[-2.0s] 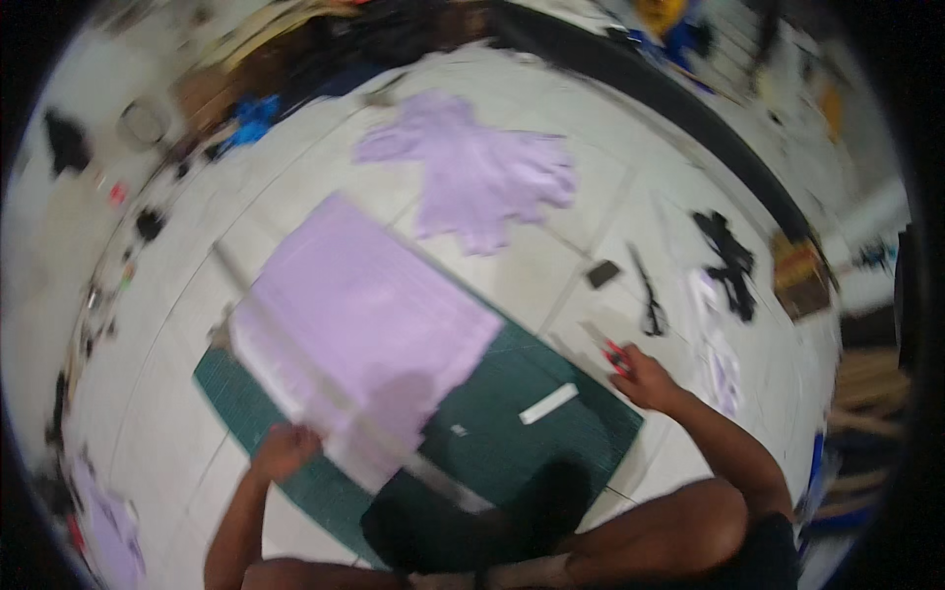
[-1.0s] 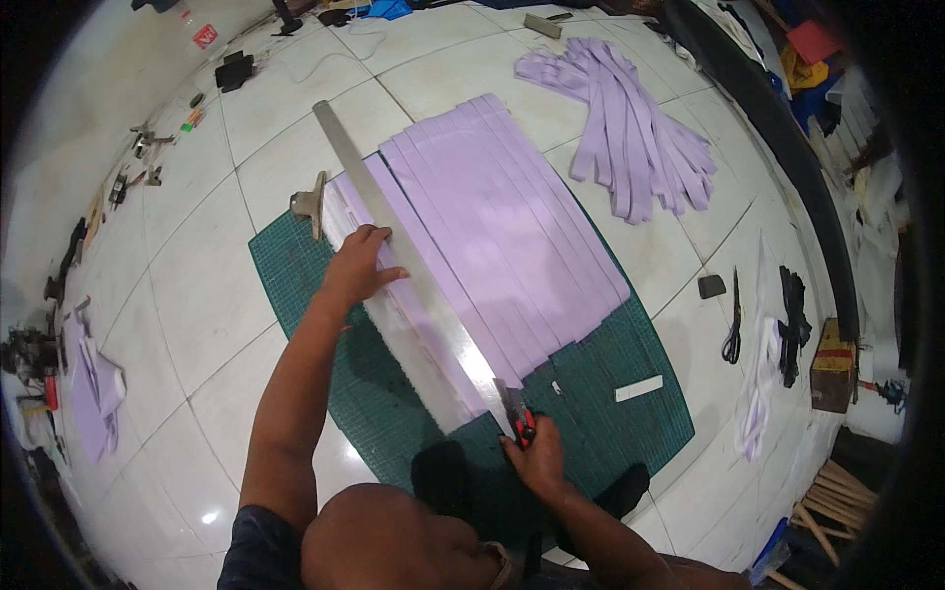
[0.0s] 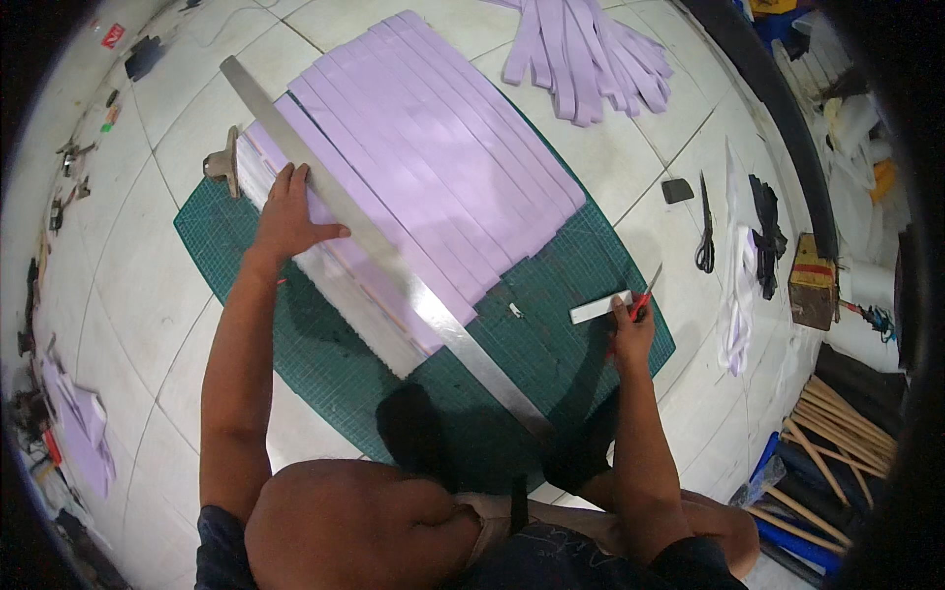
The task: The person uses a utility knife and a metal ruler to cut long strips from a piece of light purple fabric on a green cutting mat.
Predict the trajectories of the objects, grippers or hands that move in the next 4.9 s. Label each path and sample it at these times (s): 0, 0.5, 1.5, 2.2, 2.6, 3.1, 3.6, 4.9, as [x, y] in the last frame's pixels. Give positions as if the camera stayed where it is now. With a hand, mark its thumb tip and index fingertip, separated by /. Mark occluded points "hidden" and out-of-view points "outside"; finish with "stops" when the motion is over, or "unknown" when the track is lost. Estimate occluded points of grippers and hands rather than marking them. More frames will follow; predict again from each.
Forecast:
red utility knife: [639, 307] [546, 294] [542, 290] [541, 288] [555, 289] [474, 132] [351, 62] [352, 66]
long metal ruler: [382, 255] [383, 254] [380, 255] [383, 255] [371, 240] [344, 211] [320, 177] [317, 173]
small white measuring strip: [600, 307] [500, 306] [496, 305] [496, 303] [505, 300] [399, 143] [296, 86] [296, 87]
left hand: [339, 230]/[300, 163] [341, 231]/[300, 164] [341, 232]/[299, 166] [344, 232]/[298, 167] [339, 220]/[299, 168] [298, 147]/[277, 134] stops
right hand: [616, 299]/[625, 299] [518, 293]/[527, 282] [513, 290]/[523, 279] [513, 290]/[523, 279] [529, 281]/[538, 271] [443, 125]/[453, 129] [329, 69]/[341, 70] [330, 74]/[341, 73]

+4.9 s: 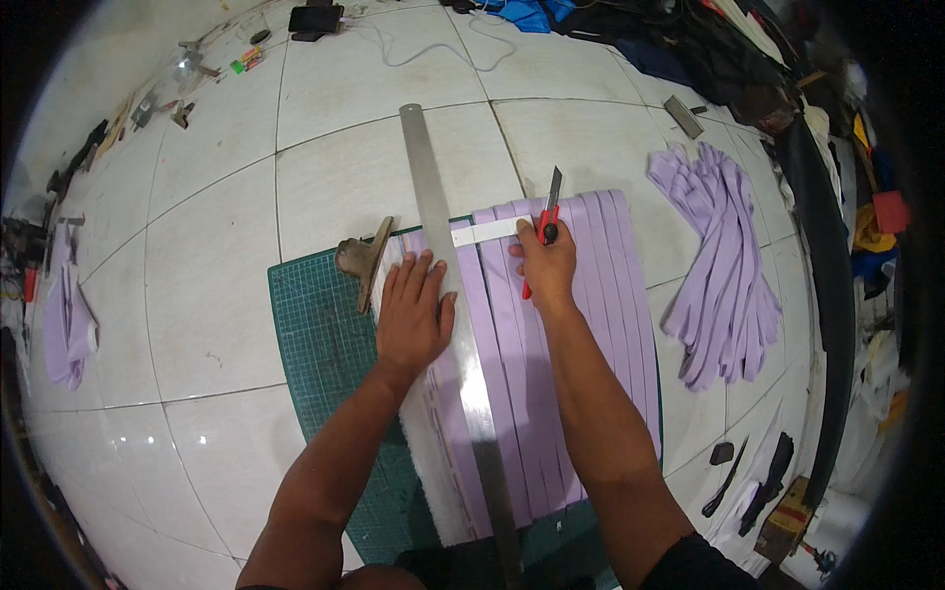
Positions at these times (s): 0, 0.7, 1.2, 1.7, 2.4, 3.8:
red utility knife: [546, 229] [641, 434] [595, 514] [586, 508] [591, 504] [490, 396]
long metal ruler: [462, 339] [500, 446] [511, 481] [508, 480] [508, 487] [514, 496]
small white measuring strip: [490, 230] [594, 446] [561, 525] [552, 522] [551, 518] [608, 552]
left hand: [450, 296]/[440, 265] [450, 283]/[437, 250] [443, 339]/[428, 239] [436, 339]/[429, 238] [443, 343]/[433, 239] [462, 424]/[452, 321]
right hand: [522, 223]/[529, 226] [626, 419]/[629, 410] [581, 508]/[584, 497] [570, 503]/[575, 493] [572, 500]/[576, 492] [491, 423]/[499, 413]

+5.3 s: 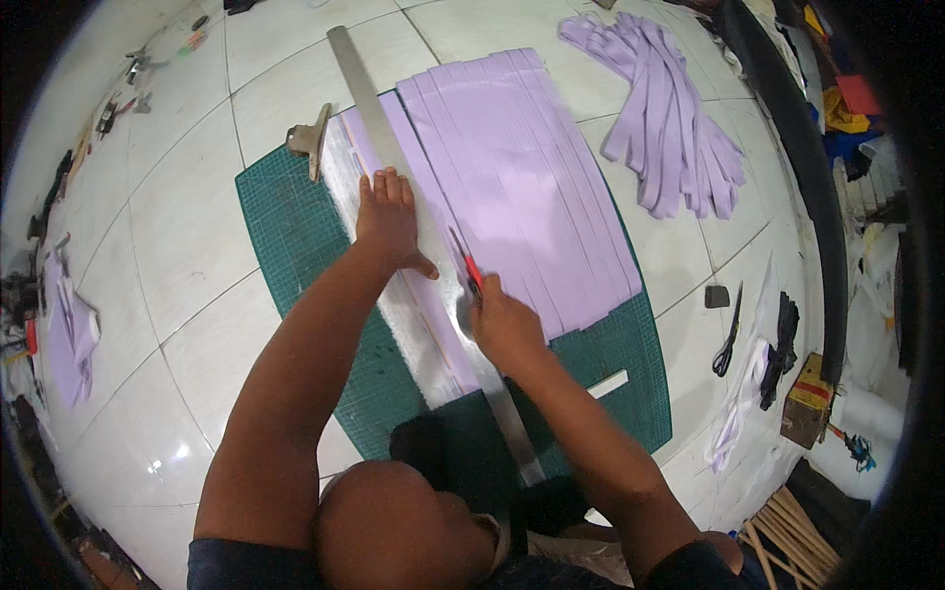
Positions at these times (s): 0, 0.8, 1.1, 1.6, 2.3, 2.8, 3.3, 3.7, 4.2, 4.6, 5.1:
red utility knife: [472, 273] [462, 283] [521, 412] [474, 252] [454, 259] [538, 406] [511, 287] [412, 136] [392, 124] [437, 222] [437, 169]
right hand: [476, 304]/[491, 294] [467, 305]/[476, 292] [525, 430]/[537, 426] [475, 291]/[488, 279] [460, 292]/[470, 278] [543, 433]/[556, 426] [506, 317]/[520, 310] [417, 166]/[433, 161] [395, 144]/[408, 139] [440, 251]/[454, 243] [439, 199]/[456, 195]

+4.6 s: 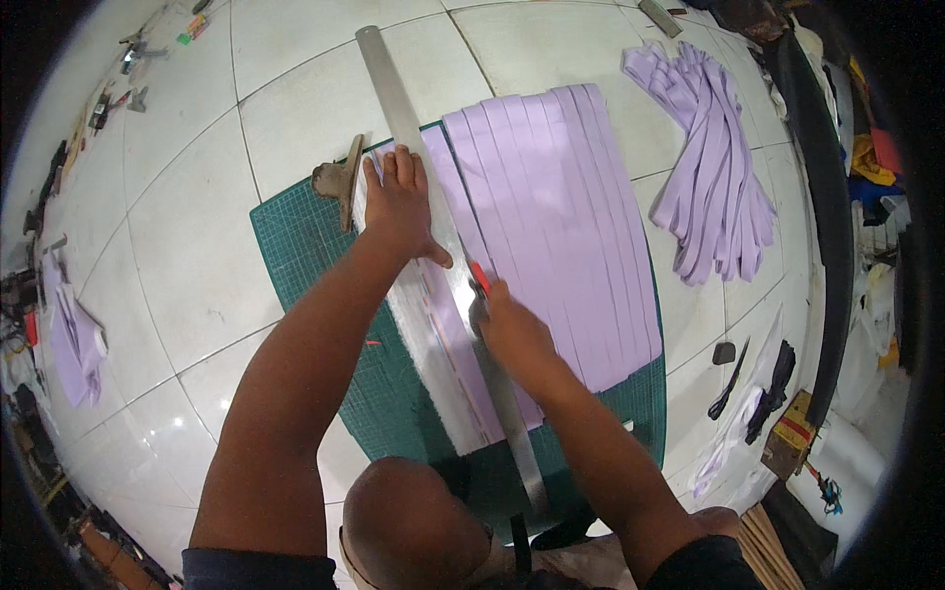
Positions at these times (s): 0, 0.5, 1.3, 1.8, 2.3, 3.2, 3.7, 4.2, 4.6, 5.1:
red utility knife: [481, 279] [489, 229] [442, 161] [505, 327] [454, 175] [438, 164] [456, 206] [515, 372] [581, 386] [565, 436]
long metal ruler: [450, 254] [450, 254] [450, 254] [450, 254] [450, 254] [450, 254] [450, 254] [450, 254] [454, 268] [453, 290]
light purple fabric strip: hidden [510, 349] [510, 349] [510, 349] [510, 349] [510, 349] [510, 349] [510, 349] [510, 349] [489, 296]
right hand: [484, 314]/[496, 302] [491, 266]/[507, 260] [441, 196]/[457, 180] [513, 354]/[522, 342] [457, 210]/[474, 203] [434, 198]/[455, 189] [458, 239]/[472, 223] [524, 401]/[534, 389] [570, 412]/[582, 406] [556, 458]/[567, 453]

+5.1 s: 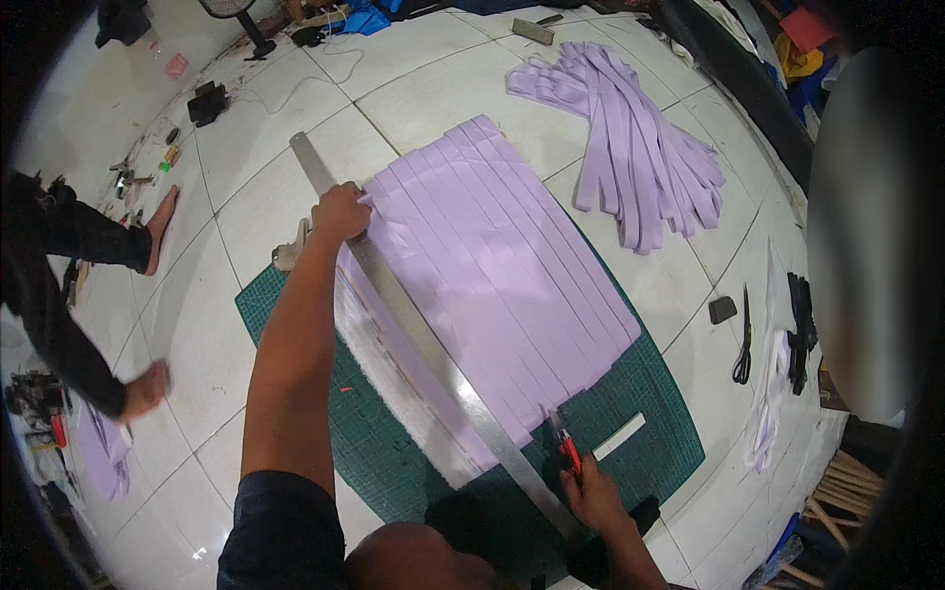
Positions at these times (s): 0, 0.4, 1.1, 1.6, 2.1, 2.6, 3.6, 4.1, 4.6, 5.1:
red utility knife: [569, 450] [567, 451] [533, 473] [521, 479] [522, 482] [525, 480] [522, 494] [531, 494] [525, 494] [538, 491]
long metal ruler: [422, 339] [422, 339] [419, 333] [413, 327] [405, 336] [407, 326] [402, 338] [415, 338] [404, 337] [421, 349]
large metal bulldog clip: [291, 252] [291, 252] [291, 252] [291, 252] [288, 252] [291, 254] [291, 256] [306, 255] [294, 256] [292, 280]
left hand: [366, 208]/[354, 198] [366, 201]/[353, 197] [346, 247]/[333, 230] [350, 255]/[335, 243] [301, 248]/[272, 245] [287, 249]/[278, 262] [288, 251]/[265, 246] [292, 252]/[281, 262] [279, 245]/[283, 259] [281, 266]/[250, 257]
right hand: [565, 474]/[578, 468] [562, 477]/[576, 471] [523, 501]/[549, 475] [522, 499]/[535, 482] [520, 504]/[533, 483] [524, 502]/[538, 483] [523, 511]/[534, 495] [524, 512]/[536, 495] [523, 511]/[536, 493] [531, 506]/[546, 485]

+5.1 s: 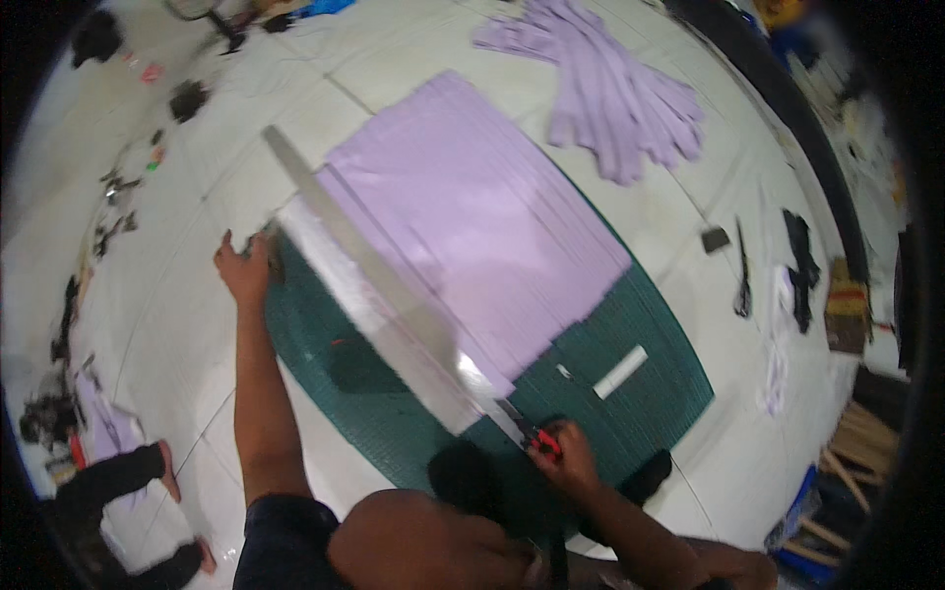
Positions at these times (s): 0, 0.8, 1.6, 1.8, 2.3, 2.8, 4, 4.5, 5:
red utility knife: [537, 437] [643, 352] [571, 344] [568, 344] [565, 348] [581, 348] [372, 129] [376, 126] [397, 136]
long metal ruler: [402, 299] [415, 336] [418, 333] [416, 332] [414, 332] [404, 322] [357, 259] [359, 256] [368, 270]
small white measuring strip: [620, 372] [606, 377] [529, 378] [526, 379] [525, 380] [532, 379] [326, 166] [330, 164] [347, 166]
left hand: [259, 238]/[229, 235] [454, 375]/[424, 330] [454, 396]/[422, 345] [454, 396]/[421, 344] [454, 397]/[421, 346] [392, 339]/[356, 302] [324, 231]/[310, 216] [327, 229]/[316, 213] [335, 223]/[324, 207]
right hand: [532, 453]/[546, 430] [617, 364]/[633, 354] [544, 362]/[554, 350] [542, 362]/[554, 350] [540, 364]/[551, 353] [554, 364]/[565, 349] [356, 148]/[367, 147] [359, 148]/[369, 145] [387, 126]/[388, 126]

